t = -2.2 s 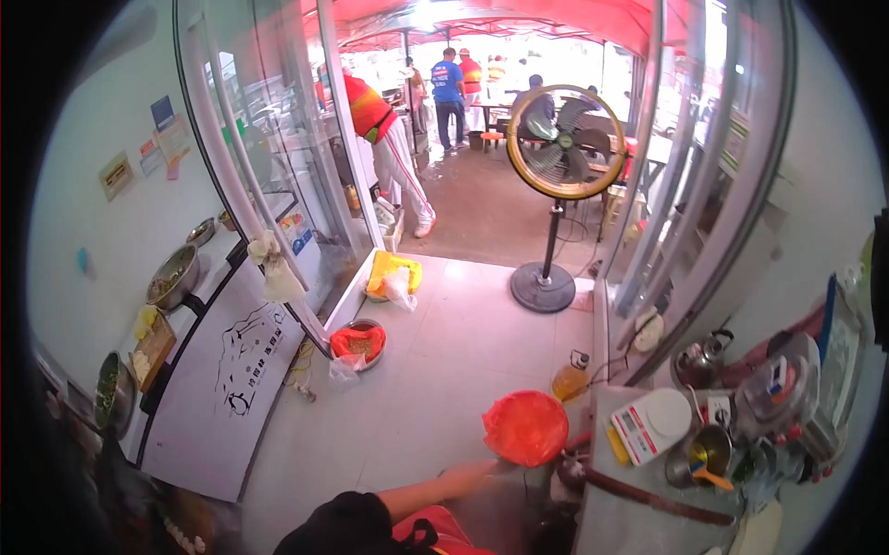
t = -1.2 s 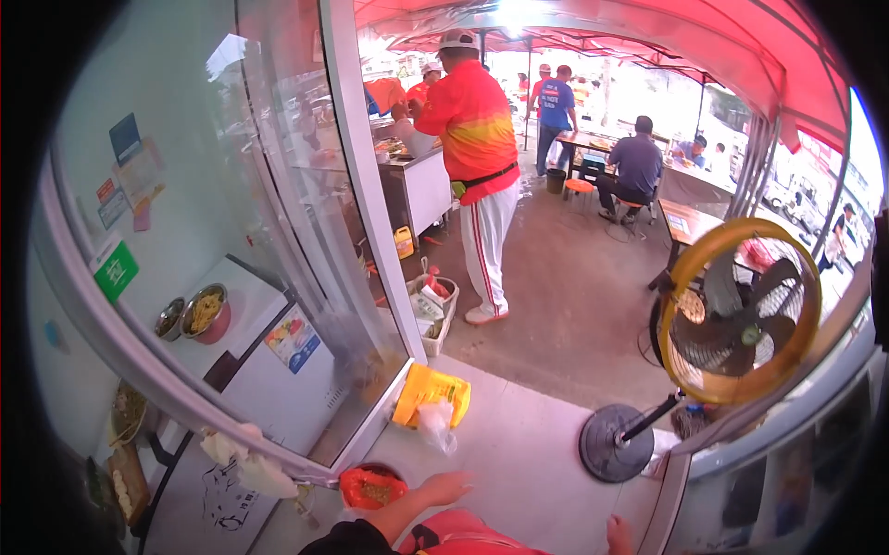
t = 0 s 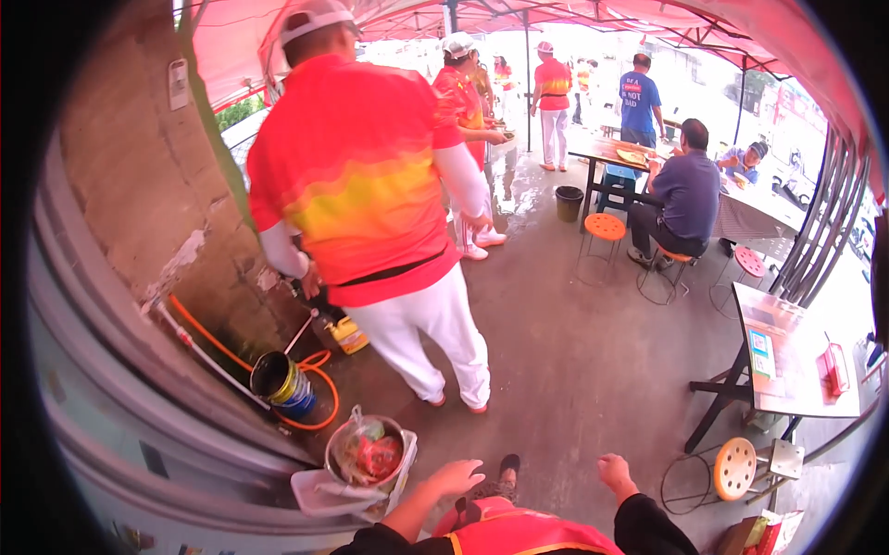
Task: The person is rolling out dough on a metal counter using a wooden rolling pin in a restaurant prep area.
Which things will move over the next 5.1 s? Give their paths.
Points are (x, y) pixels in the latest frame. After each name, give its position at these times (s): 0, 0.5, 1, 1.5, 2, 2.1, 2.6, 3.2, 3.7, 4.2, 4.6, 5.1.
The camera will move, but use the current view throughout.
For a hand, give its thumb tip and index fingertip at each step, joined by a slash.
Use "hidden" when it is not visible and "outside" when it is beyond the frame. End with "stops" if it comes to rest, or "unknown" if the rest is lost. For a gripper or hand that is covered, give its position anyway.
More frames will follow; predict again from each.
metal tongs: hidden hidden hidden hidden hidden hidden hidden (309, 183) (309, 183) (309, 183) (342, 135) (386, 111)
left hand: (484, 476)/(482, 461) (559, 296)/(554, 288) (532, 227)/(523, 225) (504, 191)/(499, 190) (482, 181)/(479, 184) (475, 177)/(472, 179) (457, 157)/(450, 160) (443, 177)/(439, 184) (432, 207)/(437, 212) (437, 194)/(440, 196) (387, 172)/(388, 177) (384, 145)/(379, 147)
right hand: (599, 465)/(600, 464) (657, 411)/(661, 416) (620, 294)/(620, 298) (630, 329)/(633, 337) (579, 309)/(578, 311) (574, 298)/(573, 302) (571, 245)/(570, 249) (491, 172)/(490, 174) (373, 157)/(368, 156) (313, 188)/(309, 188) (355, 142)/(355, 142) (393, 122)/(394, 122)

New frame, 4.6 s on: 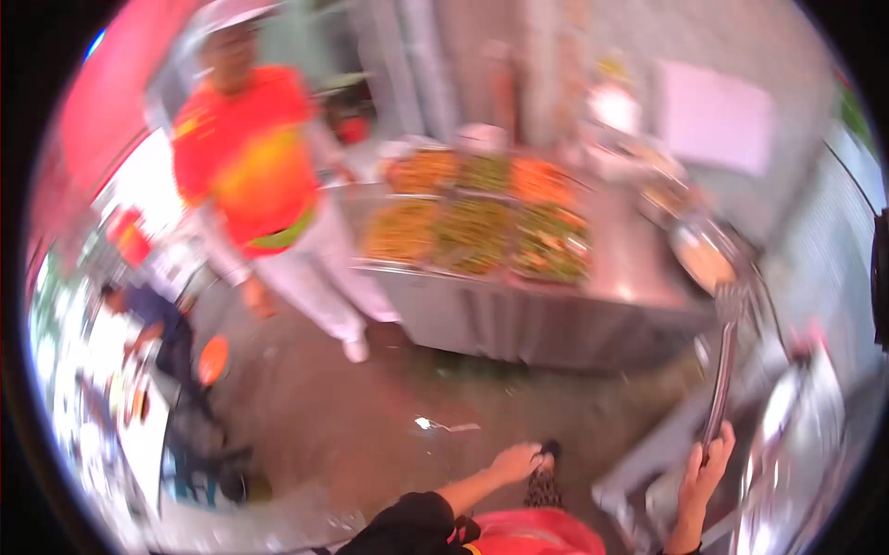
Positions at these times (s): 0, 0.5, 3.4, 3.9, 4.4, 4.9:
metal tongs: (724, 364) hidden (792, 494) (775, 517) (765, 540) hidden
round steel griddle lid: (795, 465) (795, 465) hidden hidden hidden (824, 478)
left hand: (541, 459)/(537, 455) outside unknown

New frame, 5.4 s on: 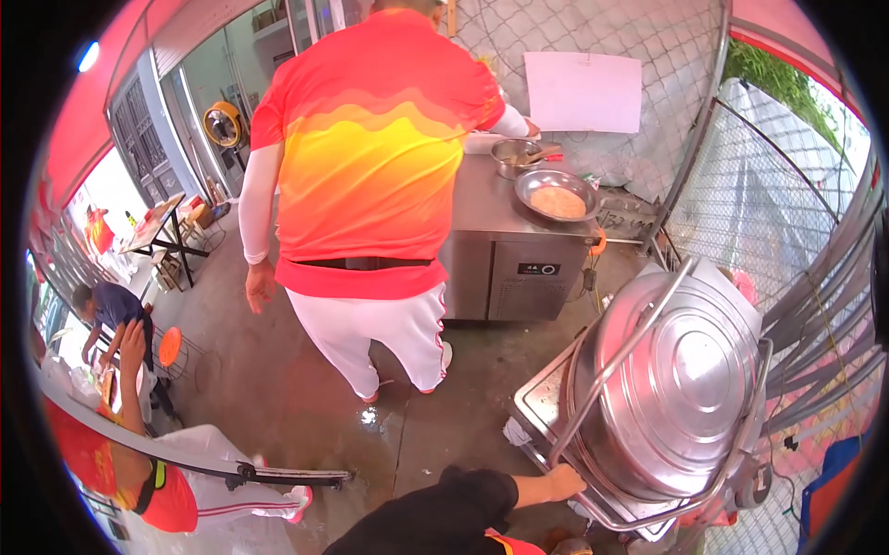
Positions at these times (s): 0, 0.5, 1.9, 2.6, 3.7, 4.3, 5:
metal tongs: (625, 444) (507, 293) hidden hidden (485, 194) hidden hidden
round steel griddle lid: (676, 384) (668, 354) (668, 354) (668, 354) (668, 354) hidden hidden
left hand: (571, 492)/(574, 488) (402, 448)/(398, 439) (340, 488)/(339, 487) (285, 454)/(287, 452) (299, 433)/(302, 433) (302, 387)/(304, 392) (243, 351)/(246, 356)
right hand: outside (537, 343)/(550, 328) (498, 419)/(499, 416) (377, 409)/(376, 403) (419, 416)/(422, 409) (387, 360)/(389, 355) (274, 317)/(275, 313)

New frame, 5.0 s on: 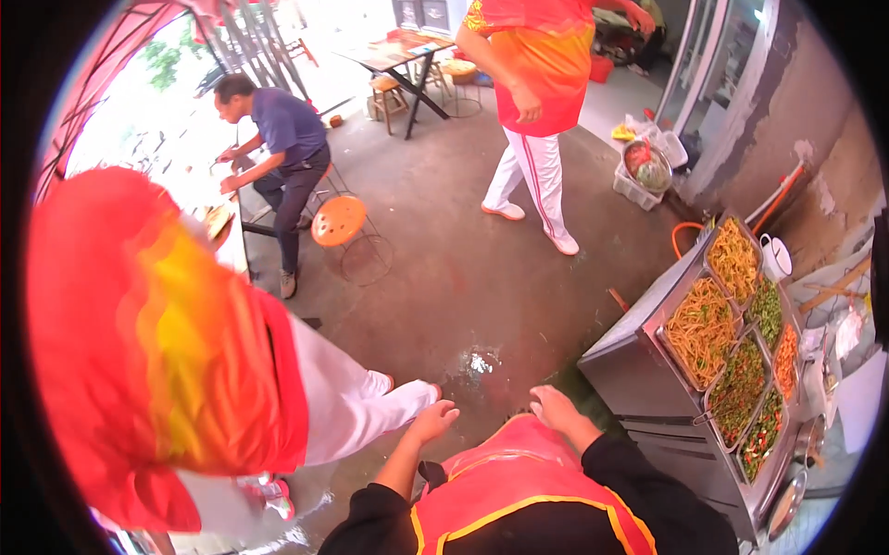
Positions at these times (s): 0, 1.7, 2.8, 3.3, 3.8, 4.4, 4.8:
left hand: (456, 412)/(451, 405) (481, 117)/(483, 119) (565, 76)/(564, 78) (570, 70)/(569, 73) (613, 93)/(614, 98) (615, 102)/(615, 104) (630, 119)/(630, 123)
right hand: (532, 405)/(533, 393) (579, 130)/(581, 134) (619, 84)/(619, 86) (613, 76)/(613, 77) (587, 63)/(586, 63) (572, 76)/(571, 75) (560, 76)/(559, 79)

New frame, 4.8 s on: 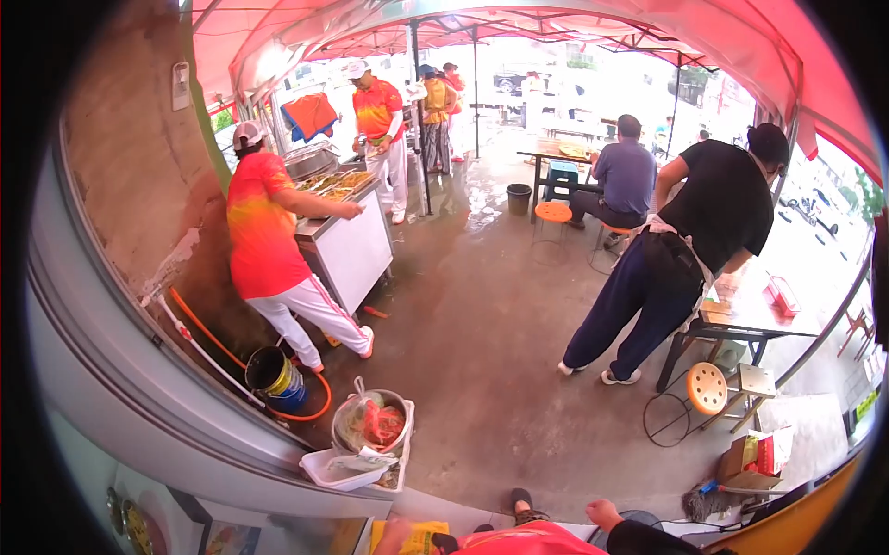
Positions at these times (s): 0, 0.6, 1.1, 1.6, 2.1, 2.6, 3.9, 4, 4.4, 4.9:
left hand: (409, 528)/(408, 527) (411, 489)/(413, 491) (409, 496)/(412, 500) (409, 540)/(411, 538) (412, 541)/(410, 540) (425, 552)/(424, 554) outside outside unknown
right hand: (586, 506)/(585, 508) (575, 464)/(573, 465) (607, 484)/(609, 484) (570, 459)/(569, 459) (584, 527)/(585, 527) outside unknown

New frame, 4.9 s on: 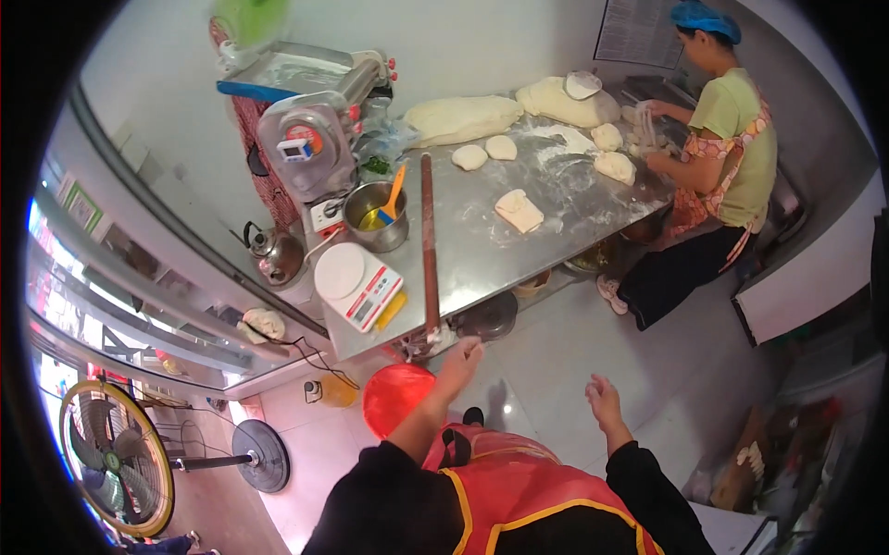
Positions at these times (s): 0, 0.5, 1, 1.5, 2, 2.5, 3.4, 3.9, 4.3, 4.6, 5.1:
folded square dough piece: (520, 211) (518, 216) (497, 215) (525, 204) (529, 200) (528, 199) (513, 196) (508, 191) (507, 197) (518, 212) (526, 213)
left hand: (479, 345)/(477, 341) (504, 217)/(489, 216) (472, 243)/(471, 250) (510, 233)/(502, 242) (538, 239)/(526, 219) (513, 218)/(501, 216) (515, 210)/(497, 199) (517, 208)/(499, 196) (516, 210)/(495, 199) (519, 239)/(496, 240) (536, 239)/(502, 231)
right hand: (590, 391)/(593, 378) (593, 233)/(592, 224) (531, 207)/(524, 190) (521, 213)/(515, 205) (549, 222)/(533, 212) (553, 213)/(545, 218) (523, 201)/(511, 220) (522, 191)/(517, 211) (504, 192)/(505, 197) (530, 222)/(530, 214) (526, 227)/(526, 218)

